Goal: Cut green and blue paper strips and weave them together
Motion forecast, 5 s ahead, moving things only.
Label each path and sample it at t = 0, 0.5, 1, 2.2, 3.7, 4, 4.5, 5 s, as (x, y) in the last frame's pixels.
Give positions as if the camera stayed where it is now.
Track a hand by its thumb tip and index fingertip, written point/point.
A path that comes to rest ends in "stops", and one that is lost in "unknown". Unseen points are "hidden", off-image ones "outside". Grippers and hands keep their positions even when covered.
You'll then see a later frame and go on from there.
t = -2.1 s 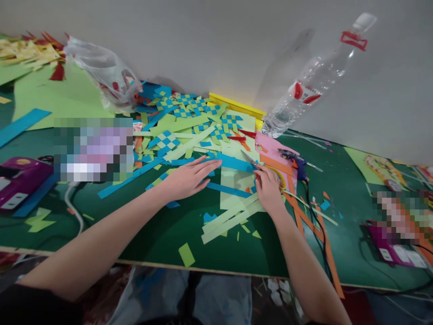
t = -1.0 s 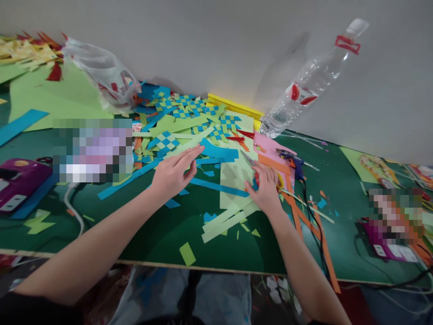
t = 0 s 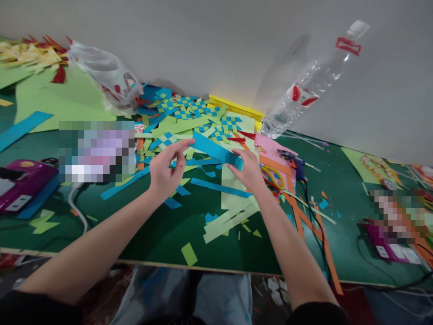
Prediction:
wide blue paper strip: (216, 151) (220, 146) (216, 160) (202, 167) (183, 167) (189, 164) (218, 160) (241, 177)
left hand: (185, 155)/(193, 141) (219, 174)/(220, 163) (217, 168)/(214, 171) (221, 180)/(219, 160) (220, 176)/(214, 171) (217, 171)/(209, 161) (201, 157)/(192, 157) (223, 181)/(217, 177)
right hand: (228, 164)/(230, 151) (222, 179)/(222, 171) (218, 188)/(221, 174) (233, 181)/(230, 178) (226, 181)/(224, 182) (229, 179)/(229, 183) (251, 167)/(251, 173) (229, 179)/(229, 173)

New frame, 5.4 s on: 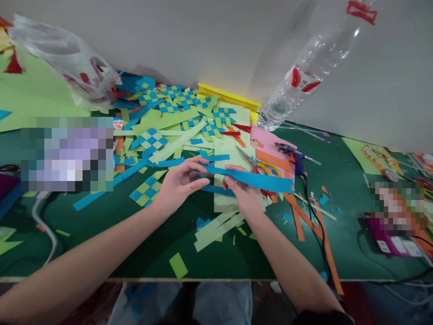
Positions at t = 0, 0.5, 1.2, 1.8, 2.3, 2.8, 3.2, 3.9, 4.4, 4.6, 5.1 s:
wide blue paper strip: (249, 179) (251, 177) (256, 175) (253, 178) (254, 178) (254, 178) (253, 177) (254, 177) (243, 171) (232, 169) (209, 158)
left hand: (209, 181)/(206, 174) (213, 180)/(210, 182) (217, 186)/(214, 174) (214, 183)/(213, 179) (215, 183)/(213, 180) (214, 182)/(213, 181) (215, 182)/(213, 181) (215, 183)/(213, 183) (210, 176)/(207, 179) (207, 172)/(204, 175) (183, 152)/(180, 154)
right hand: (225, 177)/(224, 169) (217, 184)/(219, 163) (224, 177)/(225, 175) (217, 182)/(221, 177) (217, 181)/(220, 178) (218, 180)/(221, 179) (218, 180)/(221, 180) (218, 179)/(221, 181) (233, 168)/(236, 172) (246, 162)/(248, 169) (245, 165)/(246, 166)

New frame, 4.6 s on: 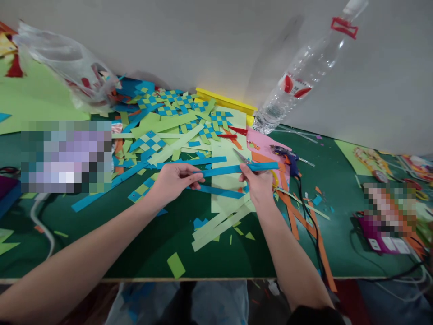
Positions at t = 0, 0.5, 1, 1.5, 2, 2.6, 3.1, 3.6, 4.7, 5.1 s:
wide blue paper strip: (229, 170) (206, 160) (190, 164) (189, 160) (164, 160) (166, 160) (180, 159) (188, 170) (191, 166) (190, 172)
left hand: (205, 173)/(201, 177) (181, 154)/(178, 156) (163, 141)/(159, 146) (156, 141)/(166, 149) (210, 182)/(199, 198) (211, 181)/(202, 198) (194, 162)/(196, 179) (207, 175)/(195, 190) (212, 183)/(203, 190) (211, 186)/(206, 190)
right hand: (241, 163)/(244, 170) (241, 166)/(242, 168) (217, 182)/(223, 187) (213, 183)/(217, 188) (206, 190)/(209, 193) (205, 192)/(206, 192) (206, 192)/(209, 195) (205, 192)/(206, 191) (208, 190)/(207, 197) (206, 195)/(207, 199)

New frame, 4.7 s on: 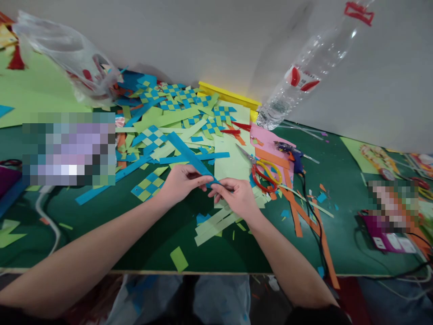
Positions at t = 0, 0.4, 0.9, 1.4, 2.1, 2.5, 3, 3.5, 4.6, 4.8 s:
wide blue paper strip: (194, 161) (192, 167) (204, 178) (205, 169) (217, 155) (217, 156) (215, 158) (201, 164) (202, 161) (204, 175)
left hand: (215, 178)/(206, 185) (214, 181)/(209, 186) (197, 158)/(189, 167) (183, 146)/(179, 150) (184, 148)/(180, 147) (184, 149)/(181, 147) (179, 148)/(173, 150) (198, 160)/(195, 161) (148, 136)/(154, 131) (188, 162)/(193, 154)
right hand: (211, 185)/(210, 192) (209, 190)/(210, 195) (206, 196)/(217, 203) (219, 183)/(220, 190) (247, 158)/(246, 162) (247, 159)/(245, 161) (245, 161)/(243, 162) (235, 167)/(234, 167) (237, 166)/(233, 168) (230, 171)/(228, 164)

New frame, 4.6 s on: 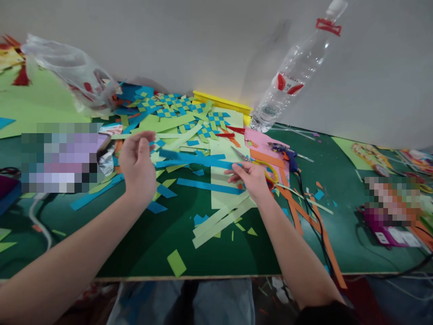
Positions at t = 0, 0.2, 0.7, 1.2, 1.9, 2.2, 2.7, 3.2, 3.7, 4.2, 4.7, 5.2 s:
wide blue paper strip: (198, 160) (200, 174) (208, 178) (172, 177) (171, 178) (171, 178) (177, 174) (178, 174) (177, 174) (177, 174) (177, 179) (217, 179)
red and yellow handled scissors: (254, 165) (254, 165) (254, 165) (254, 166) (265, 174) (261, 183) (258, 184) (258, 184) (255, 185) (251, 185) stops
left hand: (144, 138)/(150, 133) (184, 161)/(188, 153) (203, 179)/(212, 175) (221, 179)/(227, 176) (223, 174)/(222, 174) (223, 176)/(224, 177) (219, 177)/(229, 177) (216, 175)/(231, 177) (215, 175)/(231, 177) (215, 175)/(231, 177) (214, 175)/(232, 173) (209, 174)/(228, 176)
right hand: (232, 164)/(229, 168) (225, 170)/(224, 164) (262, 163)/(264, 161) (257, 171)/(260, 163) (269, 187)/(270, 169) (267, 195)/(264, 178) (265, 192)/(260, 178) (267, 194)/(260, 178) (262, 195)/(255, 180) (258, 195)/(253, 179) stops

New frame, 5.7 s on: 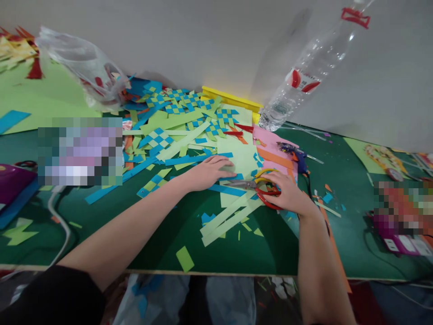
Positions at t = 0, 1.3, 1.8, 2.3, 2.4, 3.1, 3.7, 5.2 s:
red and yellow handled scissors: (256, 184) (252, 182) (252, 180) (249, 177) (248, 177) (247, 177) (247, 178) (240, 179)
left hand: (216, 173)/(235, 176) (222, 168)/(230, 168) stops
right hand: (262, 194)/(257, 178) (258, 193)/(256, 177) (258, 191)/(255, 175) (254, 187)/(251, 171) (254, 186)/(251, 170) (255, 185)/(251, 170) (253, 185)/(249, 170) (246, 188)/(243, 173)

